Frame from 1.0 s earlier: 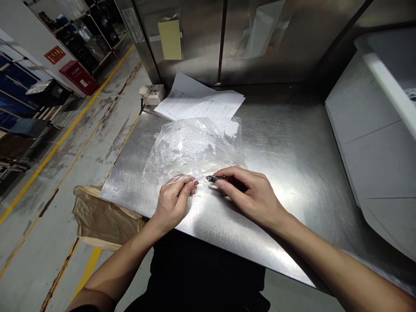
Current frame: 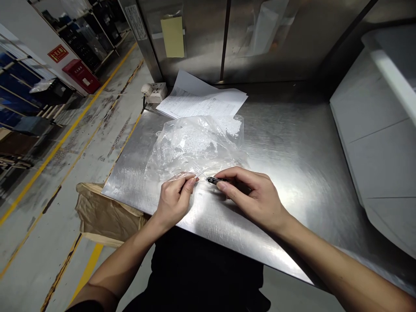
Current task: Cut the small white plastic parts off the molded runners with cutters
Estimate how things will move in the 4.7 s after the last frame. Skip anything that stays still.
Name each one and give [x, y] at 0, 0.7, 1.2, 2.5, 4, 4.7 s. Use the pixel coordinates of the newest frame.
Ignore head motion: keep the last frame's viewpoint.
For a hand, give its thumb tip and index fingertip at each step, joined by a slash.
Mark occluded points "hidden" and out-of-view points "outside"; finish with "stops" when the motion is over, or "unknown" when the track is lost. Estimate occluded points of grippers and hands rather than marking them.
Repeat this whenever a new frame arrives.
small dark metal cutters: [213, 180] [213, 179] [218, 172] [215, 175] [214, 178] [217, 175]
white plastic molded runner: [203, 180] [203, 180] [209, 184] [214, 187] [215, 189] [202, 179]
left hand: [193, 178]/[198, 182] [195, 180]/[200, 181] [200, 185]/[203, 192] [205, 191]/[206, 199] [206, 192]/[211, 192] [194, 181]/[198, 189]
right hand: [216, 183]/[213, 180] [216, 180]/[214, 181] [221, 174]/[218, 174] [219, 175]/[216, 178] stops

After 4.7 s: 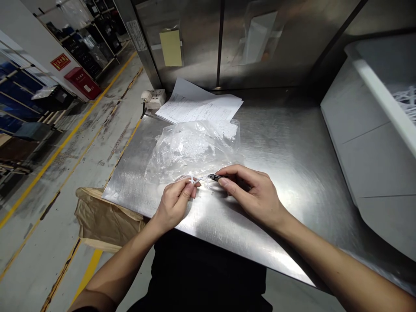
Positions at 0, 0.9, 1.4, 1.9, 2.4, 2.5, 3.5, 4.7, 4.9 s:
white plastic molded runner: [200, 181] [205, 185] [204, 185] [205, 182] [203, 183] [203, 184] [203, 183] [187, 219] [119, 211]
left hand: [192, 183]/[197, 191] [195, 186]/[198, 194] [195, 186]/[200, 193] [194, 182]/[200, 184] [194, 182]/[199, 185] [194, 182]/[200, 185] [194, 181]/[200, 183] [175, 220]/[182, 215] [117, 222]/[117, 216]

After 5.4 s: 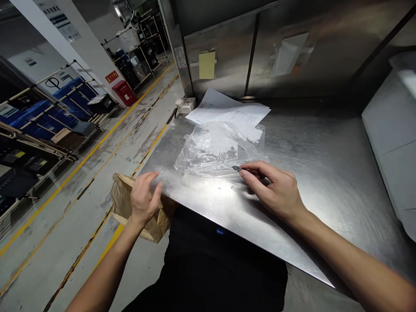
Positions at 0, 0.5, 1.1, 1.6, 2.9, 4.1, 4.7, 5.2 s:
small dark metal cutters: [238, 168] [236, 167] [237, 165] [234, 169] [234, 171] [232, 175] stops
white plastic molded runner: hidden hidden hidden hidden [221, 186] [231, 186] stops
left hand: [159, 182]/[159, 174] [212, 175]/[253, 166] unknown
right hand: [241, 172]/[239, 171] [235, 167]/[236, 168] [229, 165]/[232, 163] [227, 170]/[231, 169] [237, 173]/[233, 169] [236, 176]/[232, 173] stops

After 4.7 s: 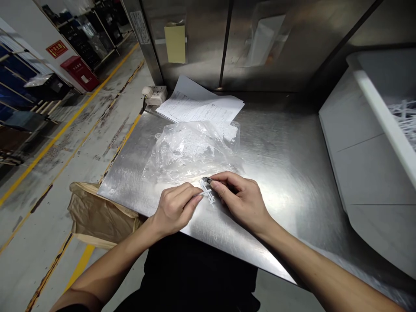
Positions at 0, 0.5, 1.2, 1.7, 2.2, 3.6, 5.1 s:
white plastic molded runner: [208, 192] [207, 195] [206, 195] [207, 196] [208, 194] [198, 187] [198, 186]
left hand: [200, 196]/[203, 197] [198, 194]/[202, 196] [198, 194]/[202, 196] [199, 196]/[202, 198] [200, 196]/[203, 197] [189, 185]/[193, 194] [191, 183]/[193, 190]
right hand: [211, 181]/[208, 182] [212, 185]/[209, 183] [209, 188]/[206, 186] [208, 187]/[205, 185] [209, 184]/[206, 185] [210, 186]/[207, 183] [208, 189]/[207, 188]

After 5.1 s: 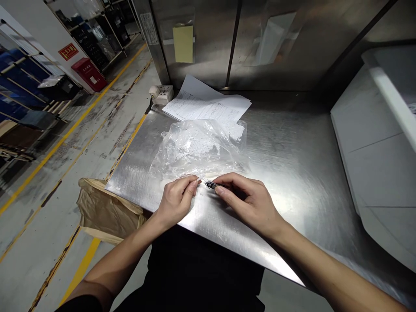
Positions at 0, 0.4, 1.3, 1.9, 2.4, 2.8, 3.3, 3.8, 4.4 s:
small dark metal cutters: [212, 185] [212, 185] [218, 177] [214, 178] [213, 180] [218, 176] [212, 185] [212, 184] [214, 179]
white plastic molded runner: [203, 184] [204, 183] [208, 182] [213, 190] [213, 192] [213, 189] [210, 191] [210, 190] [214, 189]
left hand: [197, 181]/[198, 188] [197, 181]/[198, 189] [199, 184]/[204, 182] [203, 192]/[207, 194] [206, 195]/[208, 199] [205, 192]/[207, 195] [204, 192]/[206, 197] [205, 192]/[208, 197] [207, 192]/[212, 189]
right hand: [214, 186]/[212, 185] [214, 186]/[211, 186] [221, 179]/[217, 178] [217, 181]/[215, 180] [217, 182]/[213, 180] [221, 178]/[217, 178] [215, 187]/[212, 184] [215, 187]/[211, 185] [218, 179]/[216, 182]

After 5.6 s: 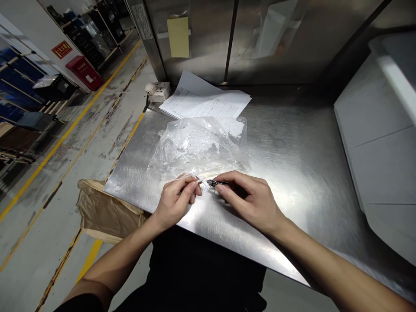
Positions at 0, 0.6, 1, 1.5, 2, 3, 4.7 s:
small dark metal cutters: [213, 183] [213, 179] [212, 184] [212, 186] [213, 184] [222, 174] [220, 172]
white plastic molded runner: [205, 185] [206, 181] [205, 181] [204, 182] [204, 182] [144, 205] hidden
left hand: [195, 182]/[199, 190] [198, 180]/[202, 182] [198, 180]/[201, 181] [198, 181]/[201, 182] [199, 180]/[202, 183] [141, 209]/[139, 206] unknown
right hand: [216, 184]/[214, 183] [217, 180]/[214, 182] [216, 186]/[213, 184] [215, 187]/[212, 185] [216, 184]/[213, 185] [223, 174]/[222, 175] [214, 174]/[212, 173]

